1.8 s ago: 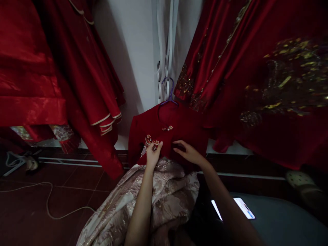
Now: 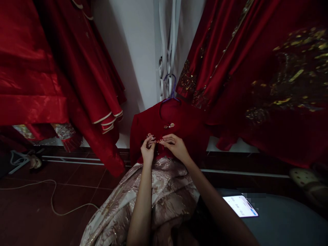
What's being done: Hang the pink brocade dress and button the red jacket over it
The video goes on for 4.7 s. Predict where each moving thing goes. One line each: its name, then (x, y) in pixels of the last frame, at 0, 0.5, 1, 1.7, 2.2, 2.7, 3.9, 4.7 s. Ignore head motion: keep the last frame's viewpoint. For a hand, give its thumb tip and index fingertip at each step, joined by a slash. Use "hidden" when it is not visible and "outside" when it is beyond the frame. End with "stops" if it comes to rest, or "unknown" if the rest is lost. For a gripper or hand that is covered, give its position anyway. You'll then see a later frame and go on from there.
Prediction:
left hand: (156, 142)/(153, 136) (154, 141)/(151, 137) (153, 142)/(153, 139) (154, 162)/(158, 152) (156, 155)/(156, 154) (159, 152)/(160, 148) (161, 151)/(161, 149) (161, 154)/(158, 150)
right hand: (162, 143)/(163, 139) (156, 139)/(157, 137) (156, 136)/(156, 136) (169, 158)/(168, 155) (167, 156)/(168, 153) (166, 148)/(168, 147) (163, 148)/(164, 147) (174, 143)/(173, 141)

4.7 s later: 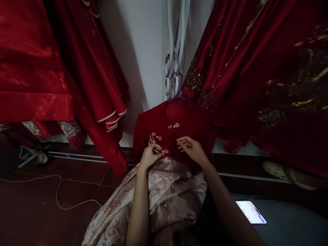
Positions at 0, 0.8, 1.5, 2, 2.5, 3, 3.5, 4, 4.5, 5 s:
red jacket with flower clasps: (174, 130) (174, 129) (175, 130) (176, 131) (180, 133) (180, 132) (181, 130) (184, 133) (180, 119) (176, 119)
left hand: (164, 154)/(161, 150) (168, 156)/(165, 154) (157, 139)/(159, 138) (157, 142)/(157, 139) (176, 131)/(175, 127) (175, 128)/(176, 127) (175, 126)/(176, 126) (175, 125)/(176, 124) (150, 117)/(152, 108) (140, 114)/(141, 110)
right hand: (179, 143)/(177, 141) (168, 153)/(168, 152) (181, 163)/(180, 161) (175, 165)/(173, 162) (179, 169)/(176, 166) (177, 165)/(174, 163) (177, 158)/(175, 155) (175, 127)/(174, 127) (185, 115)/(196, 118) (200, 121)/(211, 123)

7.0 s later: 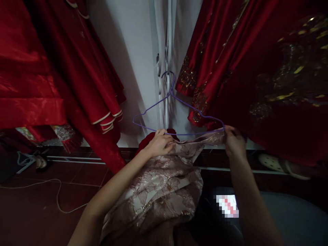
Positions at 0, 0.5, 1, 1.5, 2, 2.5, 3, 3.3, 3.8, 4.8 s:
red jacket with flower clasps: (147, 141) (147, 141) (147, 141) (147, 141) (147, 141) (147, 141) (147, 141) hidden hidden (141, 134)
pink brocade dress: (163, 186) (163, 187) (162, 187) (164, 184) (164, 180) (164, 178) (163, 180) (162, 180) (164, 178) (159, 188)
purple wire hanger: (174, 111) (174, 111) (174, 111) (171, 107) (174, 105) (174, 104) (175, 105) (173, 106) stops
left hand: (175, 145)/(173, 146) (172, 144)/(168, 144) (171, 145)/(168, 145) (179, 143)/(176, 144) (140, 123)/(141, 125) (132, 126)/(133, 125) (145, 112)/(145, 112) unknown
right hand: (227, 128)/(225, 126) (226, 126)/(224, 125) (224, 124)/(222, 122) (199, 110)/(196, 108) (197, 110)/(196, 108) (200, 107)/(198, 106) (197, 108)/(197, 108) (197, 108)/(196, 108) (196, 108)/(195, 108) (175, 108)/(176, 119)

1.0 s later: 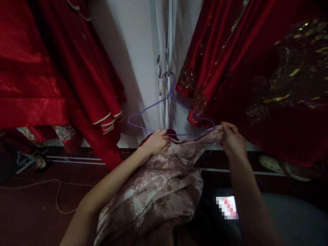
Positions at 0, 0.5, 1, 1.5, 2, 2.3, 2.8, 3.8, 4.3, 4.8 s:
red jacket with flower clasps: (147, 140) (147, 140) (147, 140) (147, 140) (147, 140) hidden hidden (142, 133) (135, 134) (150, 128)
pink brocade dress: (161, 186) (164, 183) (163, 179) (164, 178) (162, 180) (162, 179) (164, 177) (157, 188) stops
left hand: (171, 146)/(168, 146) (178, 143)/(176, 144) (140, 124)/(141, 125) (132, 126)/(133, 126) (145, 113)/(145, 112) unknown
right hand: (223, 124)/(221, 123) (198, 111)/(195, 109) (197, 110)/(196, 109) (199, 108)/(198, 107) (197, 109)/(196, 109) (196, 109)/(196, 109) (195, 108)/(195, 109) (174, 109)/(176, 119) (166, 121)/(170, 123) (181, 111)/(184, 109)

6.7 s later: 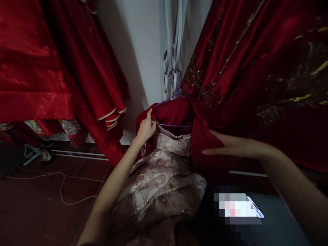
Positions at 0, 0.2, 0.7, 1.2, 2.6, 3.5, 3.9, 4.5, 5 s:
red jacket with flower clasps: (174, 120) (177, 121) (176, 122) (174, 123) (173, 126) stops
left hand: (155, 123)/(153, 110) (153, 120)/(149, 113) (153, 119)/(152, 118) (174, 128)/(174, 124) (176, 131)/(176, 129) (172, 138)/(176, 134) (156, 136)/(158, 135) (157, 141)/(159, 133) (158, 138)/(158, 133)
right hand: (206, 151)/(200, 136) (197, 135)/(201, 120) (183, 126)/(190, 118) (178, 133)/(182, 126) (179, 130)/(179, 125) (184, 143)/(186, 137) (181, 154)/(176, 140) (166, 139)/(168, 132) (162, 136)/(164, 129)

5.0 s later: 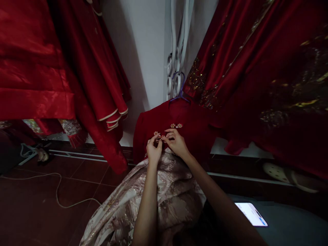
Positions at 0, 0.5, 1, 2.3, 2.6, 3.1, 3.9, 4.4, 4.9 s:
left hand: (160, 140)/(160, 135) (158, 141)/(157, 136) (161, 142)/(160, 135) (158, 141)/(158, 138) (159, 142)/(158, 138) (150, 152)/(155, 145) (153, 153)/(147, 138) (157, 149)/(145, 138) (154, 146)/(149, 141)
right hand: (163, 138)/(166, 132) (166, 138)/(168, 132) (165, 139)/(166, 133) (163, 139)/(161, 137) (162, 136)/(160, 136) (175, 158)/(172, 159) (175, 159)/(175, 156) (172, 156)/(174, 155) (173, 147)/(177, 148)

